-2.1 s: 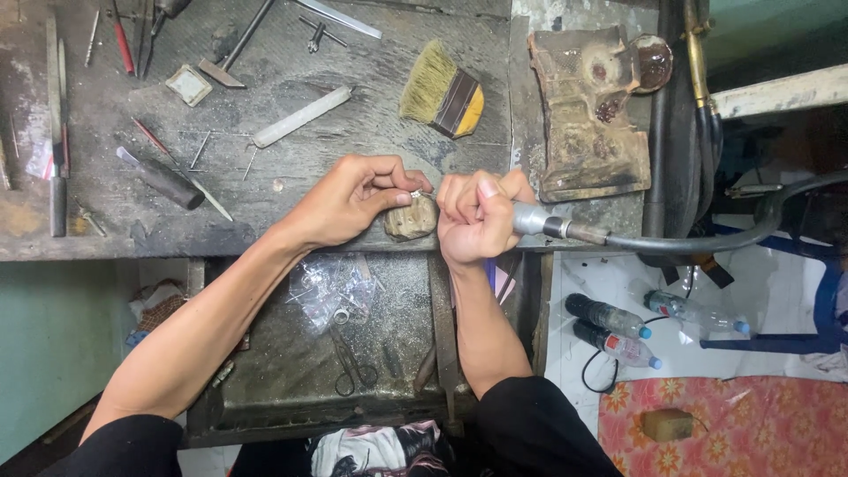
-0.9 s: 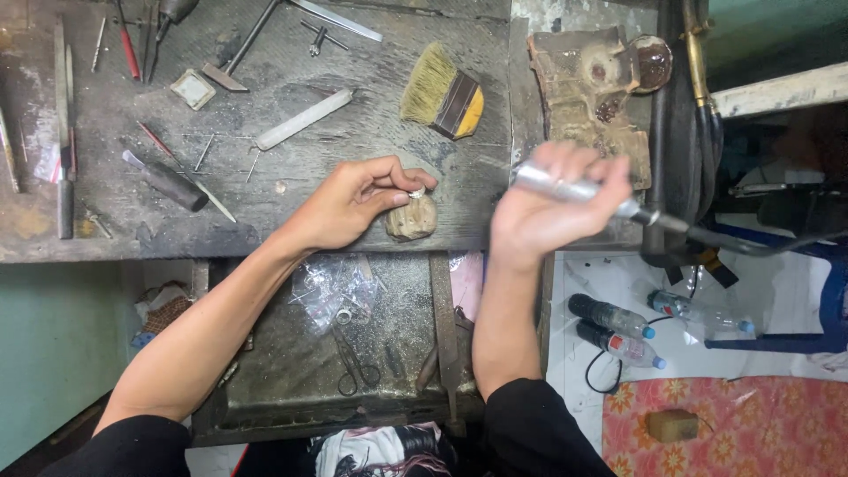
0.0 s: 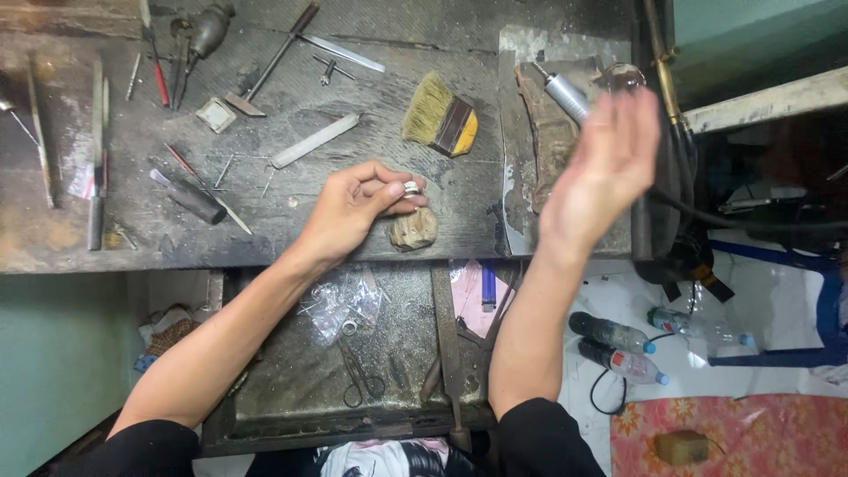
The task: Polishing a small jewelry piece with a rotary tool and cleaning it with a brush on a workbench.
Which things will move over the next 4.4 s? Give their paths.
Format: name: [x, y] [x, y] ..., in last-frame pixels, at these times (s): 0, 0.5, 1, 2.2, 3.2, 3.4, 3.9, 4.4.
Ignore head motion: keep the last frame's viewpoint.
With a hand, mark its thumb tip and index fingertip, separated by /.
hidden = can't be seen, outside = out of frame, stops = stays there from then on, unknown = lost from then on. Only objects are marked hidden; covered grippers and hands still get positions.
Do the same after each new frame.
wide yellow-handled brush: [443, 118] [442, 117] [412, 242] [470, 164] [468, 141] [458, 199] [500, 230] [458, 244]
small silver ring: [412, 189] [406, 225] hidden [385, 325] [391, 329] [387, 329] [386, 324] [382, 322]
left hand: [403, 185]/[412, 179] [398, 217]/[408, 217] [377, 279]/[379, 255] [385, 327]/[390, 328] [389, 332]/[384, 336] [384, 333]/[382, 336] [383, 328]/[388, 326] [381, 324]/[384, 325]
right hand: [602, 92]/[656, 82] [425, 151]/[476, 94] [426, 254]/[423, 225] [502, 181]/[458, 173] [495, 162]/[480, 135] [493, 202]/[448, 208] [520, 242]/[487, 227] [489, 252]/[469, 234]

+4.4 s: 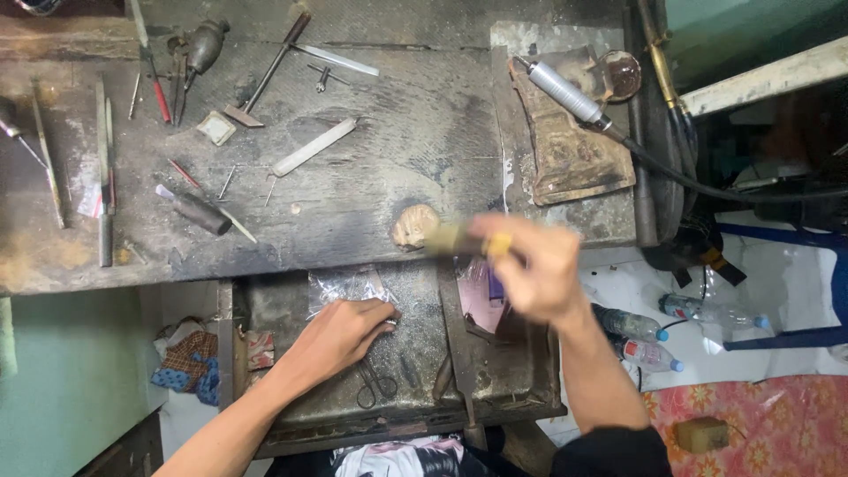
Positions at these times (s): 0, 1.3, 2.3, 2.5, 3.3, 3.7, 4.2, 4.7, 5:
wide yellow-handled brush: [461, 240] [317, 225] [434, 309] [424, 322] [444, 283] [443, 284] [449, 250] [472, 199] [462, 95]
small silver ring: [391, 322] [379, 316] hidden hidden [392, 306] [395, 267] [394, 254] [389, 237] [404, 218]
left hand: [389, 324]/[393, 325] [376, 322]/[379, 319] [379, 341]/[390, 339] [365, 348]/[387, 344] [386, 318]/[397, 307] [394, 272]/[397, 264] [397, 260]/[398, 252] [391, 240]/[396, 230] [401, 228]/[409, 209]
right hand: [492, 246]/[472, 229] [359, 243]/[332, 232] [461, 326]/[439, 303] [423, 322]/[426, 309] [444, 309]/[437, 284] [454, 309]/[459, 292] [468, 266]/[470, 237] [486, 214]/[497, 192] [448, 137]/[501, 66]

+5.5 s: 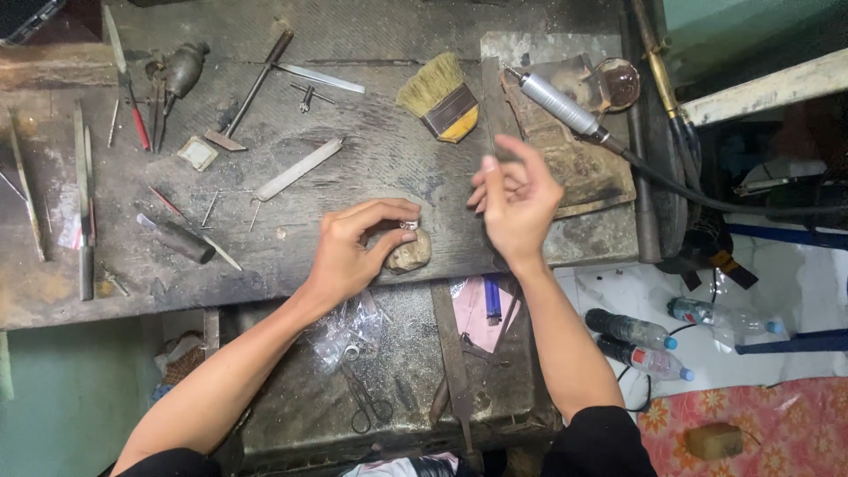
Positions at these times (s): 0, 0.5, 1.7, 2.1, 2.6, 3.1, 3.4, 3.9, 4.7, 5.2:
left hand: [417, 232]/[419, 220] [416, 244]/[418, 226] [404, 234]/[400, 216] [395, 253]/[384, 281] [404, 230]/[408, 227] [388, 217]/[386, 218] [388, 217]/[386, 215] [393, 221]/[395, 218] [403, 224]/[405, 220] [405, 229]/[406, 221]
right hand: [488, 160]/[495, 137] [456, 184]/[457, 161] [417, 229]/[415, 227] [421, 225]/[422, 223] [415, 230]/[419, 228] [426, 217]/[426, 226] [417, 222]/[418, 217] [412, 220]/[409, 217] stops

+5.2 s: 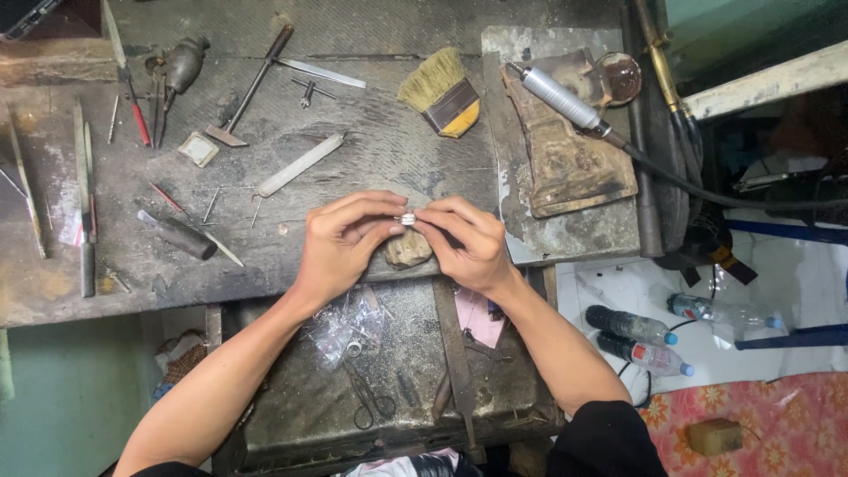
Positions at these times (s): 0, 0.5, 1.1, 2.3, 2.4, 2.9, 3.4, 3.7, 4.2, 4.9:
silver rotary tool handpiece: [560, 99] [560, 99] [560, 99] [514, 216] [509, 217] [501, 233] [499, 238] [497, 234] [493, 230] [494, 224]
left hand: [408, 222]/[409, 214] [401, 222]/[404, 210] [408, 229]/[409, 218] [405, 226]/[417, 214] [406, 227]/[416, 219] [406, 228]/[411, 227] stops
right hand: [418, 215]/[413, 214] [417, 215]/[413, 216] [518, 150]/[541, 119] [508, 214]/[540, 191] [500, 217]/[522, 195] [481, 229]/[517, 221] [477, 233]/[516, 226] [478, 230]/[513, 223] [469, 229]/[490, 213] [468, 224]/[489, 208]

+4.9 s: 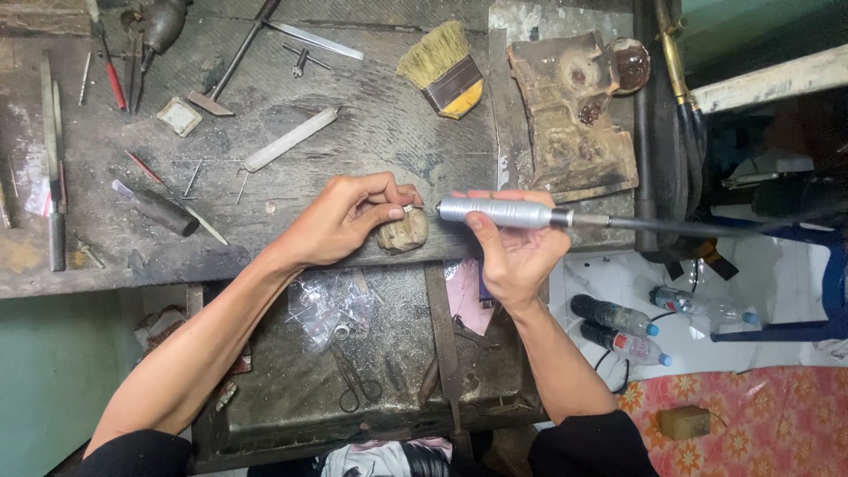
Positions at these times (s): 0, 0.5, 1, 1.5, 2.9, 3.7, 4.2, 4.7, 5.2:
silver rotary tool handpiece: [494, 212] [493, 214] [514, 226] [520, 215] [517, 204] [504, 219] [498, 225] stops
small silver ring: [408, 208] [408, 208] [405, 207] [405, 207] [392, 191] [404, 204] stops
left hand: [404, 209]/[404, 216] [402, 209]/[402, 212] [399, 208]/[407, 209] [398, 207]/[407, 205] [385, 186]/[394, 181] [396, 209]/[406, 197] [397, 209]/[407, 198] stops
right hand: [466, 210]/[489, 194] [462, 211]/[489, 197] [493, 220]/[520, 209] [512, 210]/[533, 202] [522, 203]/[539, 194] [500, 217]/[520, 207] [491, 222]/[515, 217] stops

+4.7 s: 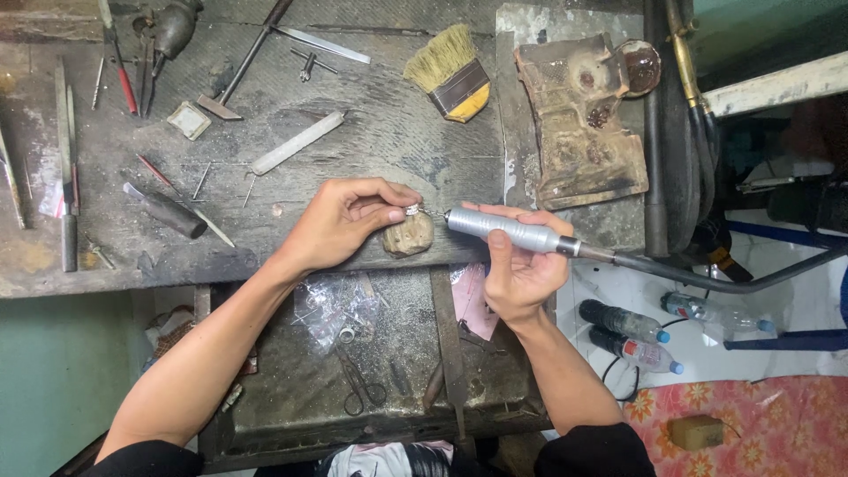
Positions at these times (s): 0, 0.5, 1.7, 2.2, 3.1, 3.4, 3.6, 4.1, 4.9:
right hand: [495, 226]/[520, 221] [494, 227]/[517, 221] [479, 222]/[510, 212] [469, 219]/[475, 205] [461, 218]/[472, 203] [461, 214]/[471, 200] [456, 215]/[470, 205] [451, 216]/[464, 205] [467, 223]/[474, 205]

